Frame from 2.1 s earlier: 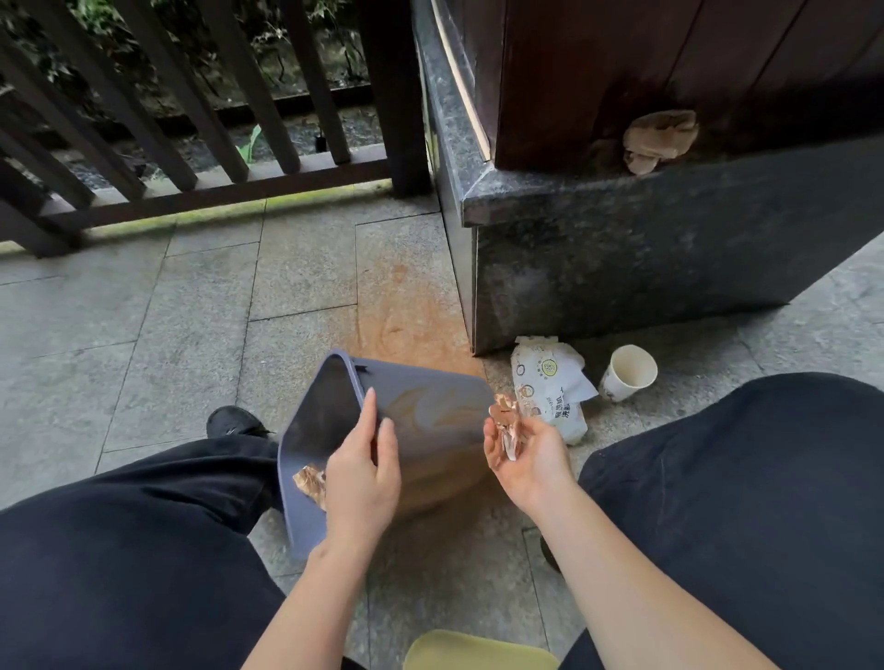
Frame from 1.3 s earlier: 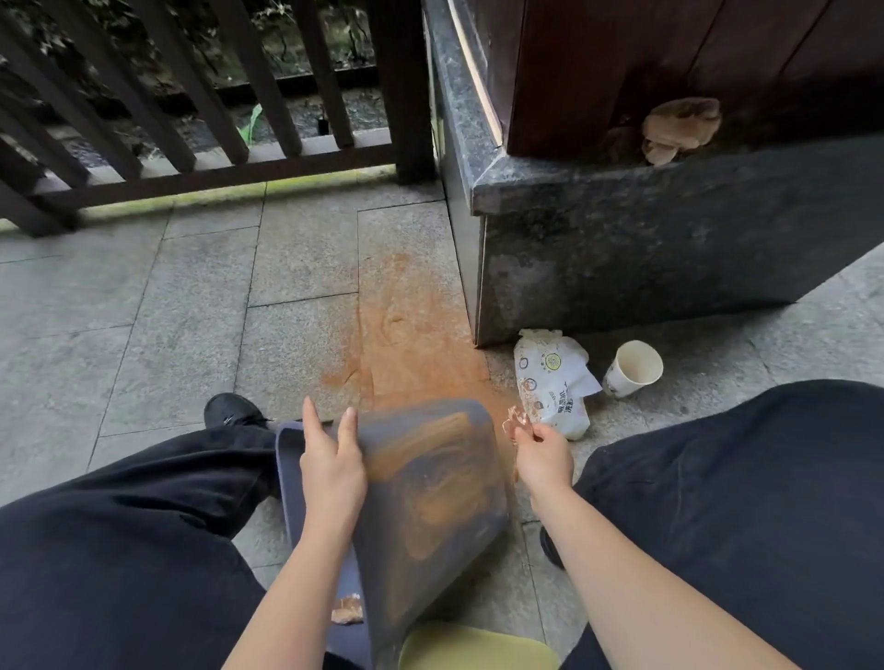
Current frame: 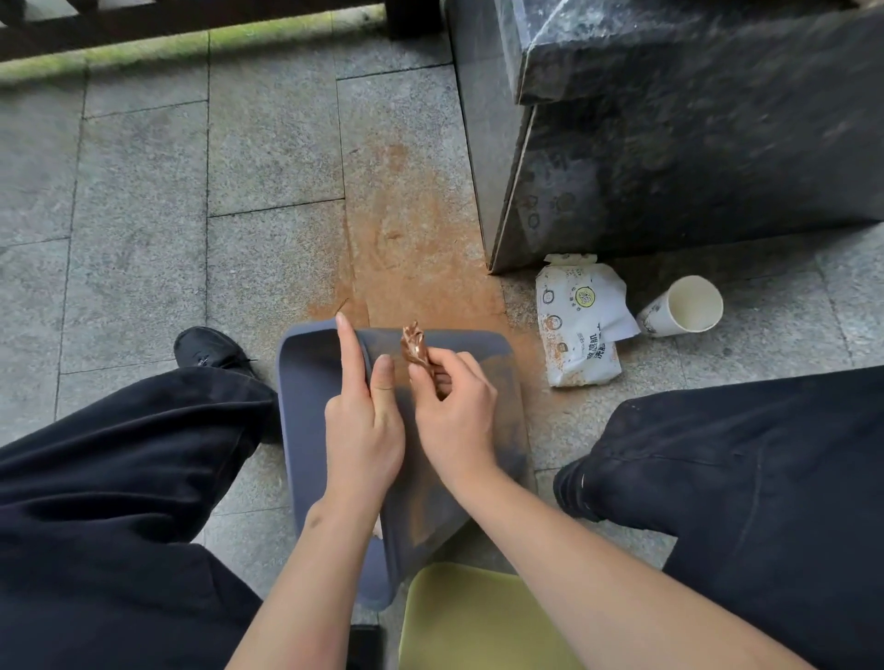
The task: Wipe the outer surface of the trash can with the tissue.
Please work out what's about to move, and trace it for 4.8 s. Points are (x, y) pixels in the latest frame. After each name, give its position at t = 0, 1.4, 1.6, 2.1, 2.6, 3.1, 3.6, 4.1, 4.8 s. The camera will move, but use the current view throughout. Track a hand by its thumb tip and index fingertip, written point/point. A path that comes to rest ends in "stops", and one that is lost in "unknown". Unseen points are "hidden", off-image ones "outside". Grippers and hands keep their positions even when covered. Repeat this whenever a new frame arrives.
gray-blue plastic trash can: (401, 453) (387, 435) (394, 428) (401, 423) (408, 408) (404, 415) stops
crumpled brown-stained white tissue: (418, 352) (423, 344) (473, 336) (505, 358) (419, 437) (528, 413) (446, 415) (478, 429) (524, 442)
left hand: (379, 359)/(337, 308) (342, 355)/(325, 312) (355, 354)/(336, 309) (380, 356)/(332, 307) (379, 356)/(350, 308) (373, 352)/(360, 301) (368, 348)/(354, 298) (374, 346)/(368, 298) (374, 347)/(366, 298)
right hand: (418, 365)/(416, 355) (436, 358)/(433, 356) (476, 350)/(472, 352) (504, 375)/(501, 376) (405, 437)/(401, 436) (528, 424)/(521, 431) (455, 427)/(459, 439) (478, 451)/(475, 451) (522, 462)/(520, 465)

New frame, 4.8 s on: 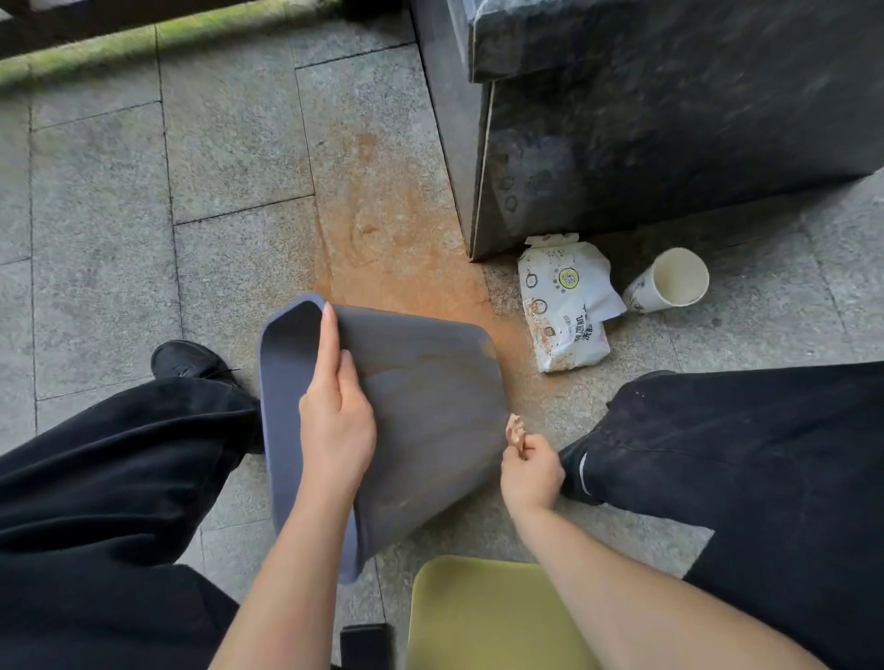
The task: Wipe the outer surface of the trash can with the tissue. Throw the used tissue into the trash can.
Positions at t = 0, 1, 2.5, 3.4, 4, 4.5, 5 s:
gray-blue plastic trash can: (384, 421) (388, 409) (380, 427) (442, 417) (384, 415) stops
crumpled brown-stained white tissue: (515, 432) (474, 325) (439, 448) (595, 389) (505, 422) (446, 439) (415, 423)
left hand: (347, 353)/(332, 302) (357, 354)/(327, 298) (352, 350)/(307, 301) (482, 501)/(516, 475) (457, 444)/(461, 432) (444, 434)/(451, 418) (409, 409)/(417, 410)
right hand: (514, 453)/(512, 456) (476, 334)/(471, 342) (468, 450)/(449, 453) (594, 391)/(580, 361) (508, 428)/(504, 417) (455, 432)/(453, 414) (478, 388)/(477, 363)

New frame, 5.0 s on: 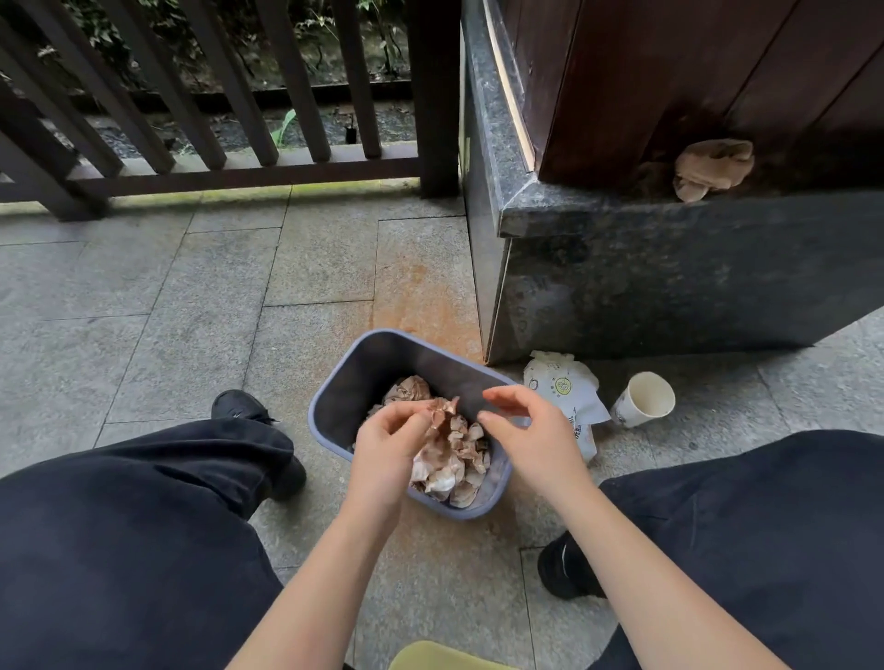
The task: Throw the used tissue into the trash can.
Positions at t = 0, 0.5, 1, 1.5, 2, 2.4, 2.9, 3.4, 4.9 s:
crumpled brown-stained white tissue: (435, 426) (435, 444) (447, 438) (465, 409) (463, 409) (444, 404) (441, 434) (451, 434) (542, 406)
left hand: (433, 415)/(438, 416) (436, 417)/(436, 417) (448, 420)/(461, 400) (439, 415)/(444, 405) (431, 412)/(431, 417) (404, 403)/(407, 398) (415, 405)/(425, 403) (416, 410)/(409, 414) (506, 415)/(496, 414)
right hand: (481, 411)/(482, 394) (454, 434)/(452, 422) (474, 424)/(465, 416) (505, 393)/(499, 395) (450, 435)/(482, 388) (509, 401)/(502, 388) (467, 434)/(464, 431) (499, 399)/(492, 406) (555, 393)/(538, 381)

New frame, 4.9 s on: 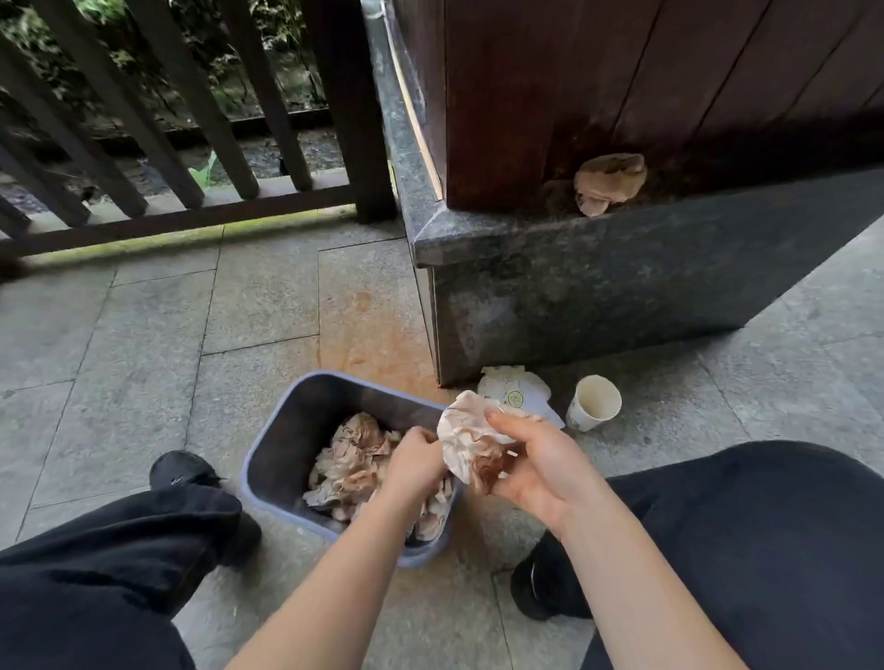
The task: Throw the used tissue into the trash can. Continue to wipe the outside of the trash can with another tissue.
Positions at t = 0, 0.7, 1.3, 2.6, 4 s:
gray-blue plastic trash can: (352, 466) (320, 496) (322, 458) (350, 494) (333, 468)
crumpled brown-stained white tissue: (474, 438) (466, 430) (403, 436) (316, 472) (437, 414)
left hand: (448, 446)/(440, 445) (314, 474)/(331, 475) (336, 501)/(313, 442) (256, 431)/(294, 453) (274, 446)/(240, 418)
right hand: (484, 423)/(468, 412) (478, 430)/(474, 416) (414, 448)/(393, 445) (289, 524)/(270, 477) (427, 434)/(431, 404)

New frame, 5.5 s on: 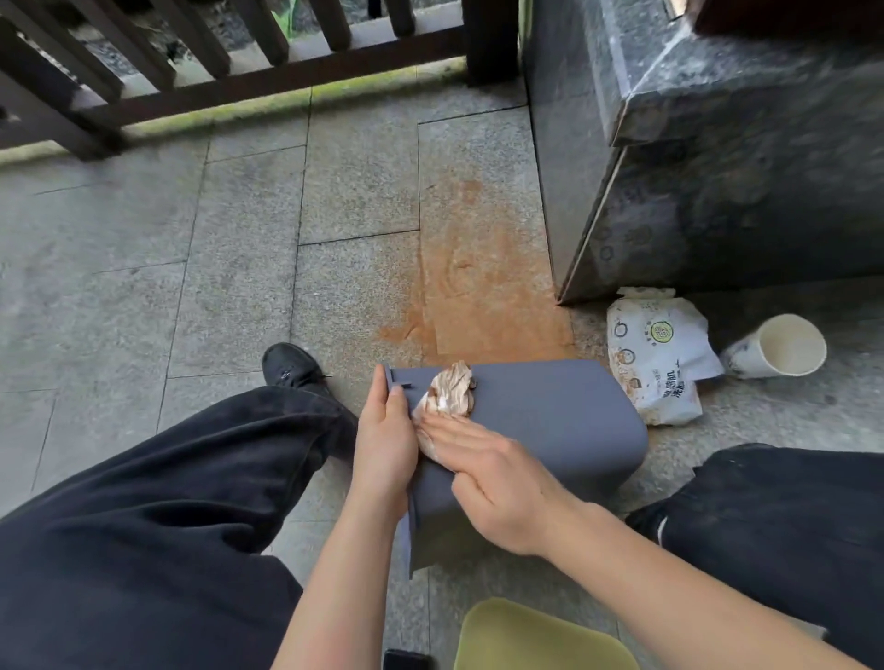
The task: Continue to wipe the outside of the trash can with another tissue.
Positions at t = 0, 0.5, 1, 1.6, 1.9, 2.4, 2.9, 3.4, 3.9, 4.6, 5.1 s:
gray-blue plastic trash can: (508, 449) (510, 449) (525, 415) (497, 463) (505, 465) (488, 480) (492, 452) (468, 431) (462, 413) (468, 414) (458, 409)
crumpled brown-stained white tissue: (446, 398) (482, 406) (596, 357) (606, 372) (448, 398) (471, 393) (542, 348) (481, 420) (436, 388) (491, 313) (563, 365)
left hand: (393, 383)/(378, 360) (401, 381)/(384, 358) (448, 370)/(436, 329) (412, 379)/(402, 351) (393, 388)/(382, 366) (365, 410)/(360, 372) (397, 403)/(363, 385) (379, 373)/(345, 352) (370, 353)/(342, 331) (378, 354)/(342, 337) (360, 369)/(335, 352)
right hand: (464, 469)/(416, 426) (501, 470)/(461, 419) (578, 386)/(554, 351) (594, 402)/(576, 347) (472, 466)/(427, 418) (479, 450)/(441, 408) (524, 378)/(520, 345) (487, 470)/(461, 425) (425, 454)/(403, 419) (474, 329)/(464, 314) (562, 380)/(564, 357)

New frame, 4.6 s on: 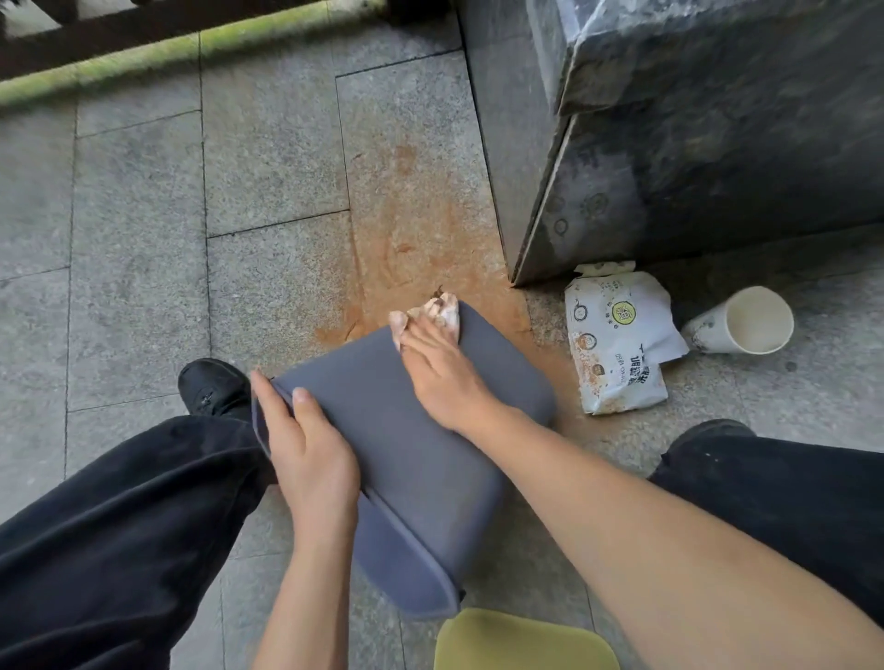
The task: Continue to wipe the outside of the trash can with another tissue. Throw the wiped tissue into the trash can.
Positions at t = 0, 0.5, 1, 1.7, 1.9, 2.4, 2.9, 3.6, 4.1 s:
gray-blue plastic trash can: (412, 449) (401, 439) (403, 440) (406, 421) (398, 426) (413, 465) (420, 354) (359, 223) (362, 151)
crumpled brown-stained white tissue: (431, 319) (519, 366) (444, 394) (499, 412) (480, 450) (558, 505) (566, 413) (439, 184) (383, 154)
left hand: (290, 395)/(244, 375) (272, 413)/(240, 392) (275, 407)/(245, 383) (279, 448)/(246, 436) (264, 457)/(233, 447) (323, 407)/(259, 386) (383, 258)/(324, 227) (320, 275)/(325, 270) (283, 157)/(288, 174)
right hand: (412, 342)/(400, 322) (519, 385)/(519, 356) (446, 447)/(421, 417) (489, 460)/(470, 407) (463, 524)/(437, 459) (562, 533)/(537, 505) (577, 415)/(552, 405) (431, 151)/(413, 142) (367, 137)/(367, 126)

